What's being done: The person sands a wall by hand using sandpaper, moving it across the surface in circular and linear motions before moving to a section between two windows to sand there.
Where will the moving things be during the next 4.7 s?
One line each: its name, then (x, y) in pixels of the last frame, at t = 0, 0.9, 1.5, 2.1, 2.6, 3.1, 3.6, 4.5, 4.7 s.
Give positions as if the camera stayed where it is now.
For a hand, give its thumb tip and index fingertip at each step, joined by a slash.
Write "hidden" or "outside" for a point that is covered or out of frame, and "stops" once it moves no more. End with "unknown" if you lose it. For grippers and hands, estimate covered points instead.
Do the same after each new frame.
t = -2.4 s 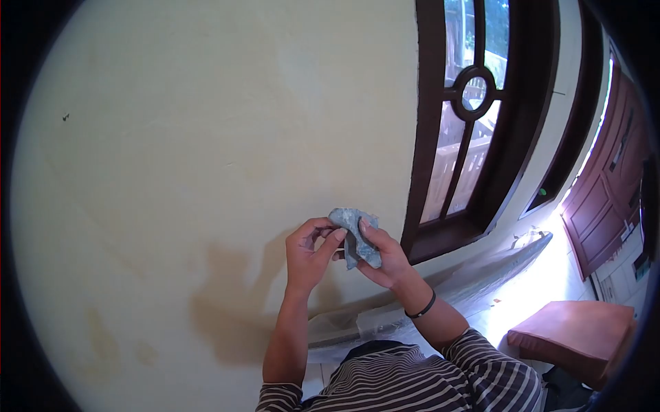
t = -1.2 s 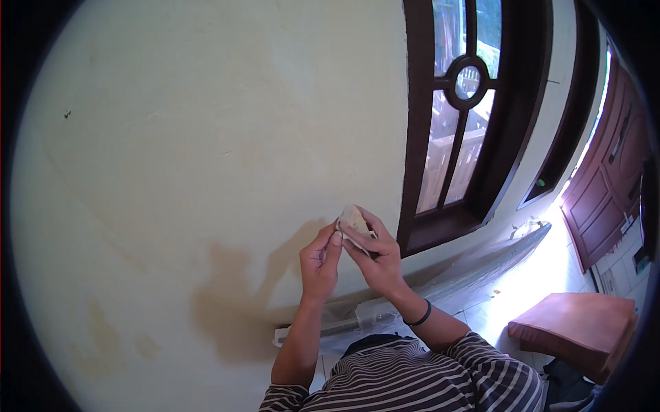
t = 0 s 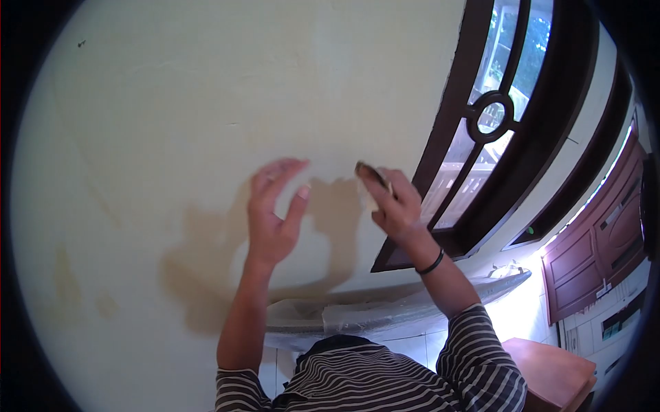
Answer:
folded piece of sandpaper: (372, 177) (345, 166) (366, 111) (402, 138) (365, 162) (355, 191) stops
left hand: (301, 189)/(302, 165) (257, 133)/(246, 108) (258, 134)/(248, 111) (255, 137)/(246, 112) (255, 135)/(247, 110) (307, 137)/(278, 94) unknown
right hand: (376, 198)/(360, 172) (354, 174)/(341, 151) (377, 131)/(365, 109) (388, 159)/(385, 139) (380, 166)/(379, 161) (367, 198)/(352, 182) (365, 198)/(357, 191) (364, 200)/(364, 196) (364, 200)/(364, 196)

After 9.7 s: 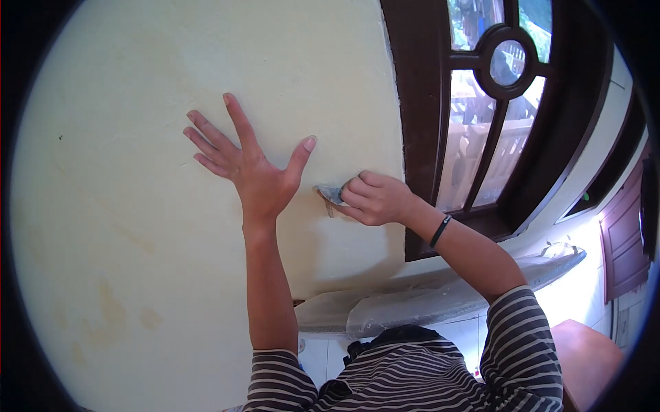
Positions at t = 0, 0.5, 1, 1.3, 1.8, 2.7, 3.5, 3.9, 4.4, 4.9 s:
right hand: (351, 203)/(337, 198) (352, 204)/(338, 199) (346, 204)/(352, 201) (347, 204)/(352, 201) (347, 204)/(352, 201) (350, 205)/(337, 199) stops

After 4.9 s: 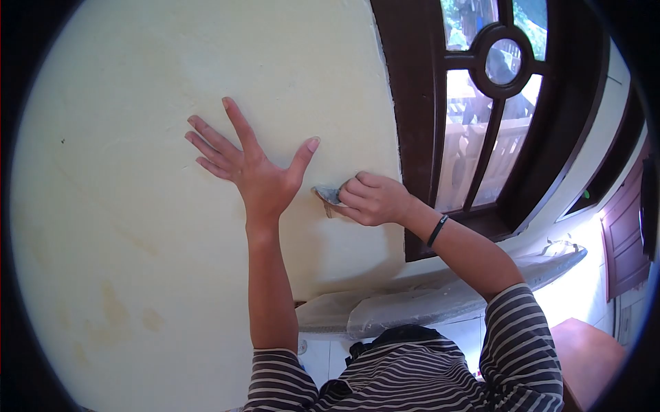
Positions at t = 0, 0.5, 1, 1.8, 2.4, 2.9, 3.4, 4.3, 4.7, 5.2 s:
right hand: (349, 204)/(337, 199) (346, 204)/(349, 201) stops

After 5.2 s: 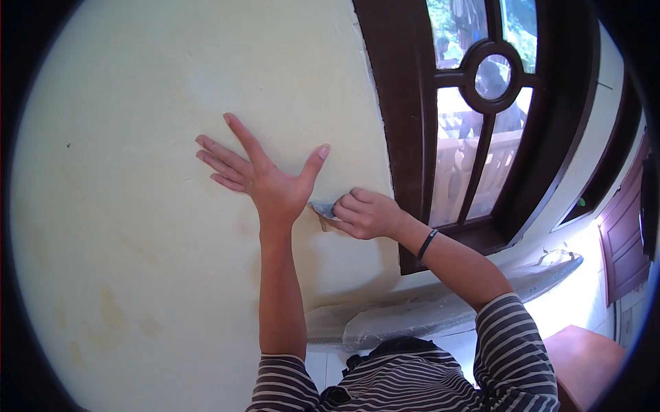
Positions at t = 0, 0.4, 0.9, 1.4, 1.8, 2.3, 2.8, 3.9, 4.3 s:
right hand: (340, 219)/(342, 216) (337, 220)/(341, 216) (341, 220)/(336, 217) (340, 219)/(341, 215) (343, 218)/(344, 215) (340, 219)/(341, 215) (341, 218)/(340, 215) (342, 218)/(330, 213) (346, 217)/(327, 205)

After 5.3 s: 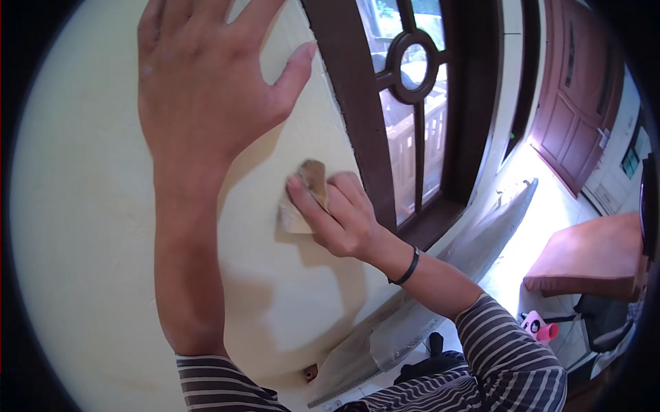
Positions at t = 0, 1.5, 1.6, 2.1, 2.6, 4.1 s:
folded piece of sandpaper: (305, 198) (330, 220) (326, 225) (335, 217) (341, 233) (326, 202)
left hand: (281, 46)/outside (262, 66)/(262, 14) (264, 67)/(270, 16) (264, 75)/(287, 10) (261, 88)/(260, 26) (267, 78)/(271, 20)
right hand: (322, 213)/(297, 183) (336, 230)/(312, 203) (333, 235)/(312, 206) (350, 232)/(325, 196) (335, 236)/(328, 208) (337, 196)/(317, 174)

